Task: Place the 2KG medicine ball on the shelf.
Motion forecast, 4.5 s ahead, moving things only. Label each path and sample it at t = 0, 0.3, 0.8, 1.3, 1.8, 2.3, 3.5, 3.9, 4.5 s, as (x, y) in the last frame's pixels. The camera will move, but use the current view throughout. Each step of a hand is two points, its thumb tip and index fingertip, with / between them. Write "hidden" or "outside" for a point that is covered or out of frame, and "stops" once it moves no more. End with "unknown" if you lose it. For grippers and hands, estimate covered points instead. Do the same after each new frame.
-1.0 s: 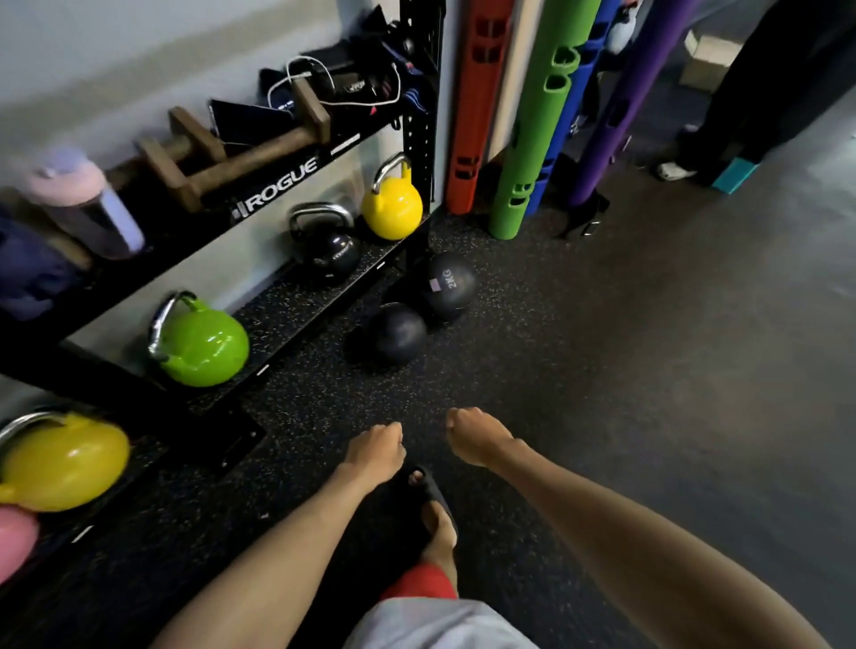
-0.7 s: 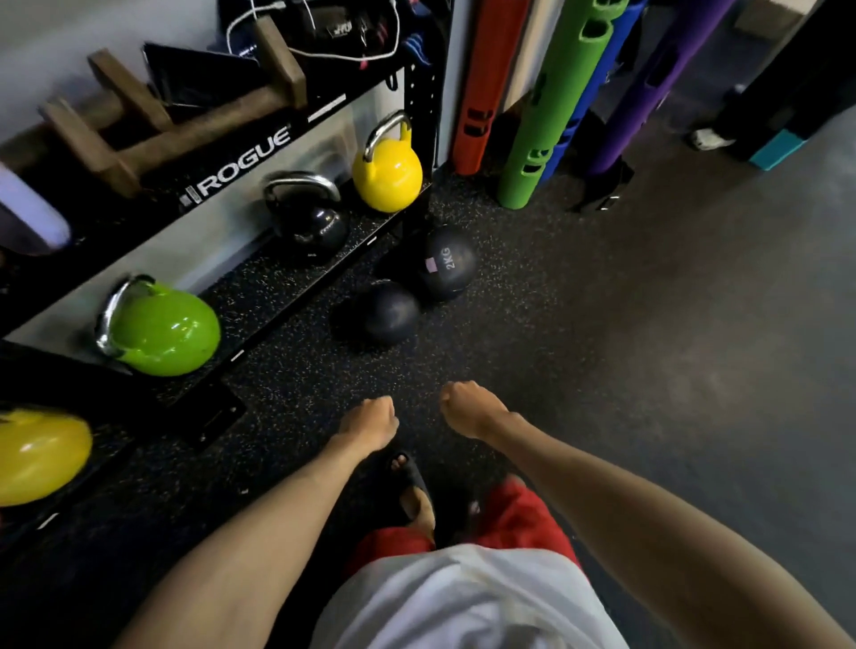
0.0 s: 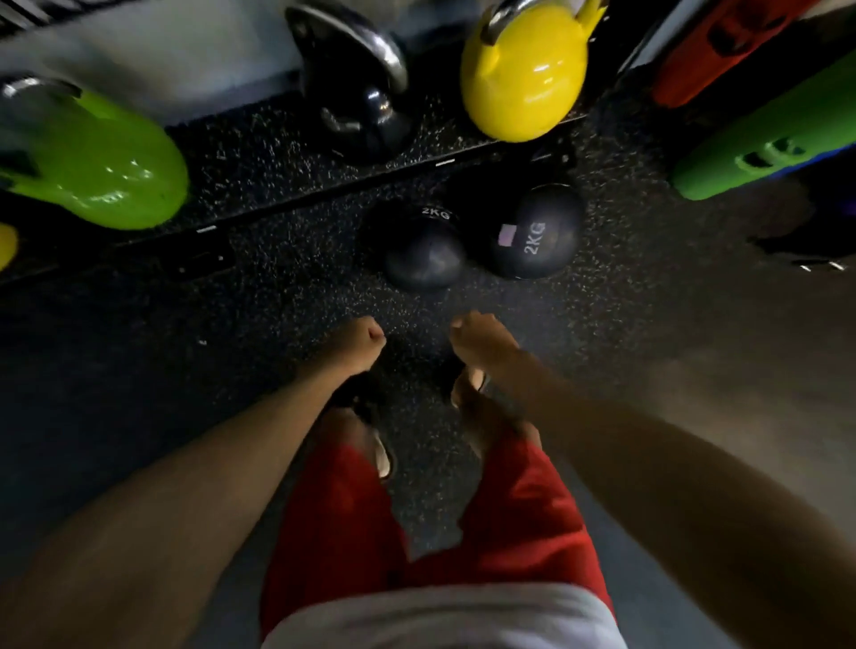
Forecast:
small black 2KG medicine ball: (423, 248) (423, 248) (423, 246) (425, 301) (394, 377) (309, 474) hidden hidden hidden
left hand: (380, 333)/(382, 338) (401, 296)/(402, 302) (381, 252)/(390, 268) (380, 284)/(391, 301) (327, 327)/(322, 335) (152, 417)/(178, 384) unknown
right hand: (460, 327)/(459, 331) (463, 275)/(463, 280) (433, 221)/(449, 207) (443, 277)/(460, 269) (443, 373)/(463, 365) (409, 470)/(444, 430) unknown

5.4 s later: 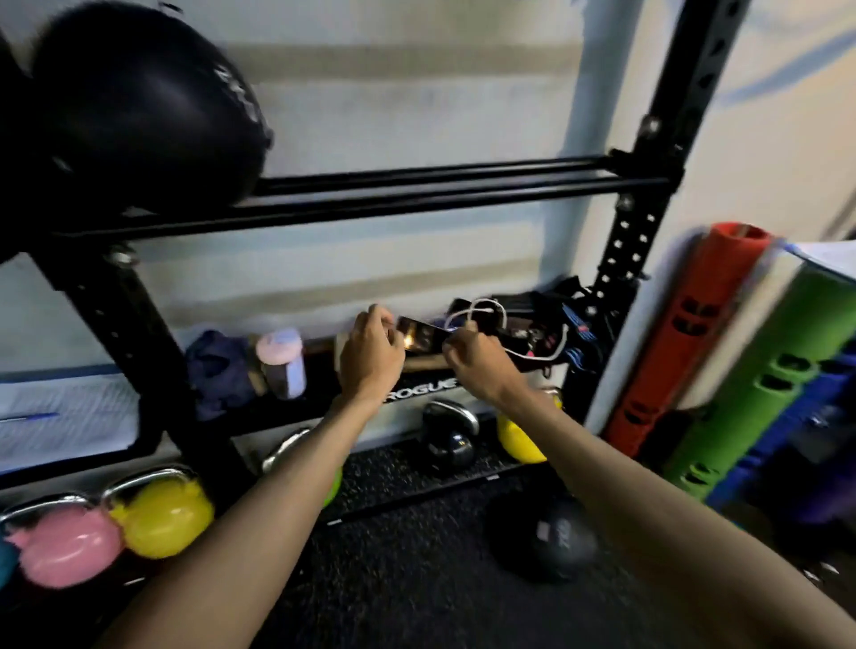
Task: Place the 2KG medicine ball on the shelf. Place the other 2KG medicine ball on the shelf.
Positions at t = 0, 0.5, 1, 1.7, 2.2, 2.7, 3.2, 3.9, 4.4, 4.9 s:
black 2KG medicine ball with purple patch: (555, 538) (555, 538) (555, 538) (555, 538) (555, 527) (573, 533) (611, 508) (679, 402) (636, 281) (462, 104)
left hand: (398, 336)/(399, 331) (575, 505)/(572, 507) (592, 527)/(593, 534) (566, 517)/(555, 530) (520, 519)/(522, 539) (533, 514)/(533, 534) (554, 459)/(553, 491) (588, 358)/(584, 382) (484, 225)/(495, 259) (303, 39)/(342, 83)
right hand: (452, 355)/(452, 362) (617, 520)/(620, 538) (632, 540)/(634, 554) (604, 517)/(606, 522) (584, 494)/(588, 505) (611, 505)/(608, 514) (680, 488)/(672, 508) (759, 355)/(719, 371) (739, 198)/(666, 223) (577, 38)/(536, 70)

